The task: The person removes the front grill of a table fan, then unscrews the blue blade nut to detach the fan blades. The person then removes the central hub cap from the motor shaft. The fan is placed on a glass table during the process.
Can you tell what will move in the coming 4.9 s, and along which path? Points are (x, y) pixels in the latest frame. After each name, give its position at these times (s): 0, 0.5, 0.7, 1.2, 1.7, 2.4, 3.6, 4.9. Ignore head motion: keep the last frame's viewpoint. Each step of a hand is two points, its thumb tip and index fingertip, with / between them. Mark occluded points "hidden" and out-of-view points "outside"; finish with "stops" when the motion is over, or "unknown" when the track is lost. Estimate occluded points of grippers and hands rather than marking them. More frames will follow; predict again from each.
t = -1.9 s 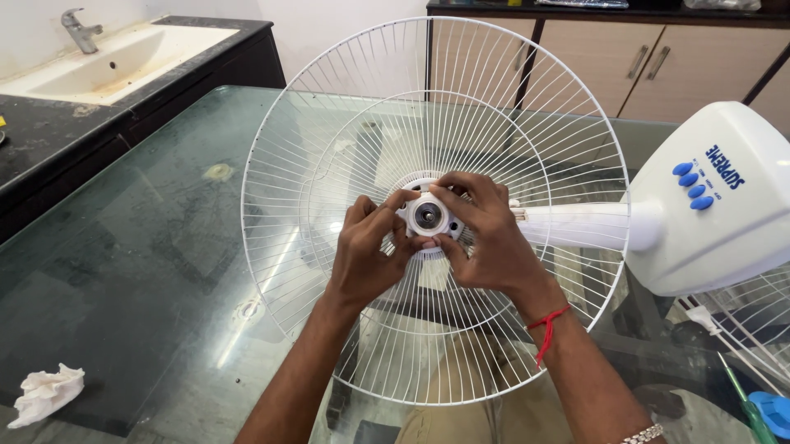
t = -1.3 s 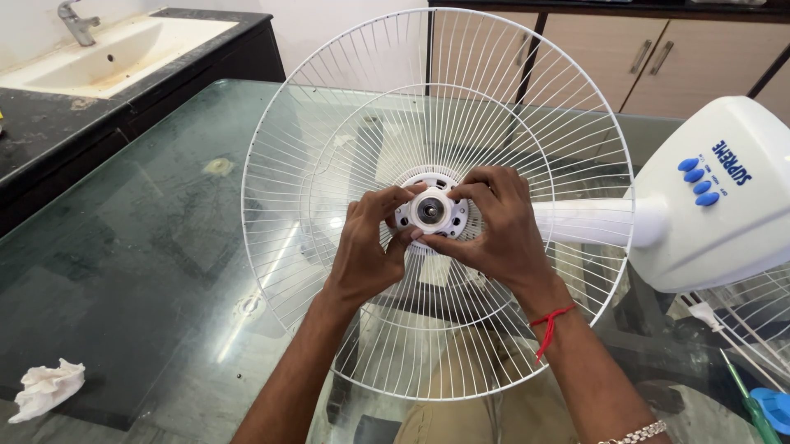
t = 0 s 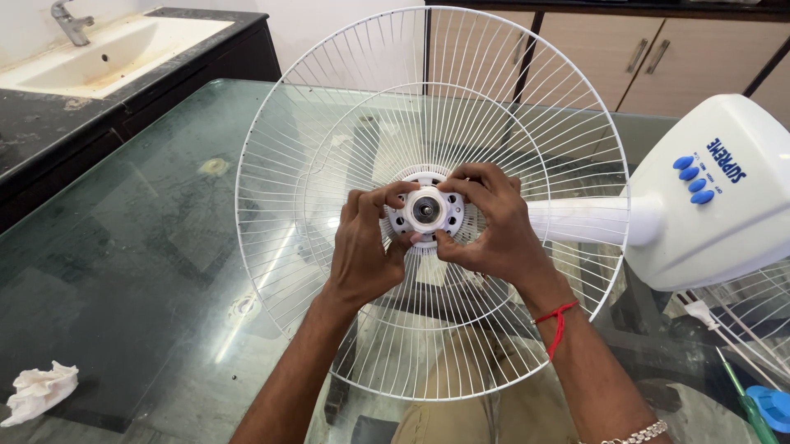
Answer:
left hand: (424, 235)/(398, 200) (429, 236)/(402, 182) (424, 238)/(409, 177) (422, 234)/(393, 186) (429, 246)/(407, 188) (423, 242)/(397, 191) (427, 249)/(410, 191) (425, 248)/(403, 199)
right hand: (442, 242)/(441, 195) (444, 242)/(443, 193) (430, 244)/(442, 190) (447, 230)/(446, 194) (439, 240)/(442, 184) stops

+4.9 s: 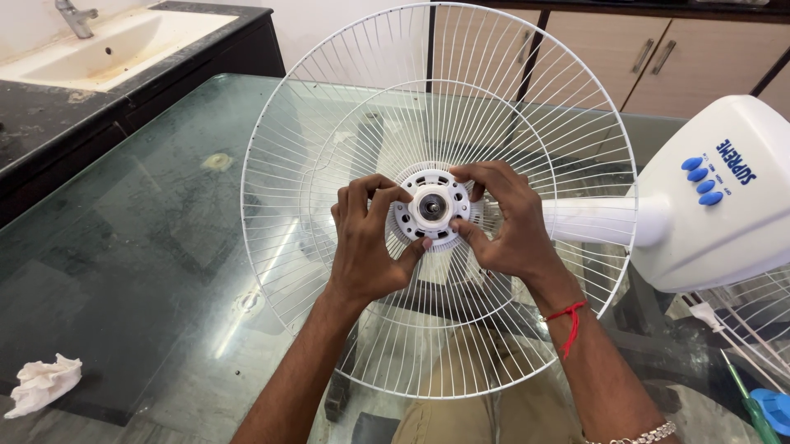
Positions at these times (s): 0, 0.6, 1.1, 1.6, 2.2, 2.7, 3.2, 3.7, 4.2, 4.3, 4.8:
left hand: (428, 245)/(406, 196) (427, 246)/(405, 192) (428, 248)/(415, 186) (428, 247)/(403, 184) (427, 247)/(407, 191) (428, 247)/(408, 188) (425, 249)/(417, 178) (427, 246)/(405, 192) (429, 247)/(412, 186) (427, 247)/(408, 187) (430, 245)/(418, 184)
right hand: (444, 231)/(450, 175) (439, 236)/(452, 175) (433, 242)/(448, 174) (441, 236)/(450, 173) (436, 237)/(449, 174) (436, 239)/(453, 169) (426, 250)/(448, 171) (437, 236)/(450, 170) (434, 242)/(449, 169) (437, 239)/(450, 169) (427, 245)/(449, 169)

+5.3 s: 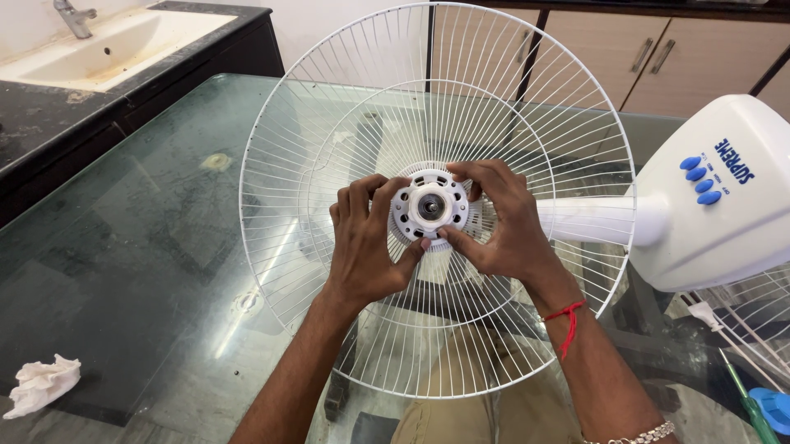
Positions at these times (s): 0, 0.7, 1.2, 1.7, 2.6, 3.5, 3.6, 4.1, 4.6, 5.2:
left hand: (427, 247)/(402, 181) (428, 245)/(403, 184) (427, 245)/(404, 194) (428, 245)/(411, 187) (428, 244)/(404, 189) (425, 246)/(404, 194) (425, 245)/(403, 197) (428, 247)/(409, 188) (427, 244)/(400, 190) (424, 245)/(401, 198)
right hand: (436, 239)/(449, 169) (442, 238)/(447, 172) (446, 231)/(452, 169) (437, 238)/(448, 171) (441, 232)/(450, 169) (444, 224)/(452, 168) (446, 222)/(452, 168) (439, 233)/(449, 170) (444, 228)/(450, 171) (447, 218)/(451, 170)

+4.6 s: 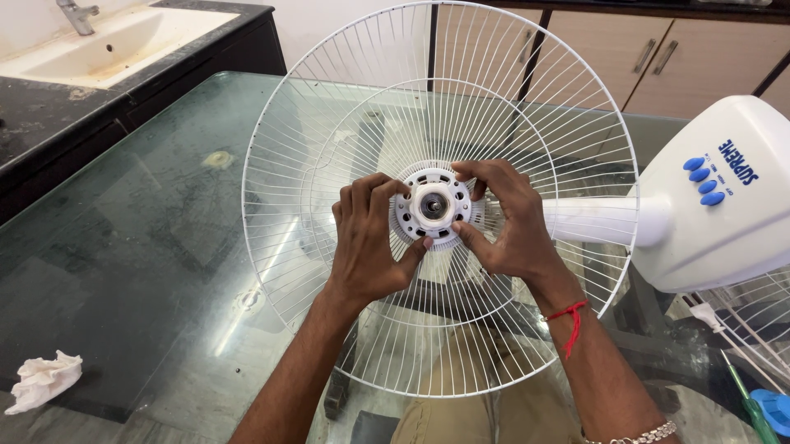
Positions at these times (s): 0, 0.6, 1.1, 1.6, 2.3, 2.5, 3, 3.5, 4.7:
left hand: (429, 243)/(403, 189) (426, 245)/(404, 198) (429, 246)/(409, 188) (428, 244)/(402, 198) (428, 246)/(404, 205) (430, 245)/(406, 193) (428, 245)/(403, 203) (427, 245)/(404, 203) (430, 247)/(409, 190)
right hand: (447, 228)/(454, 170) (449, 218)/(455, 170) (446, 230)/(453, 170) (453, 216)/(455, 170) (455, 209)/(456, 169) (455, 223)/(456, 171) (455, 210)/(454, 167) (453, 214)/(454, 168) (443, 231)/(452, 172)

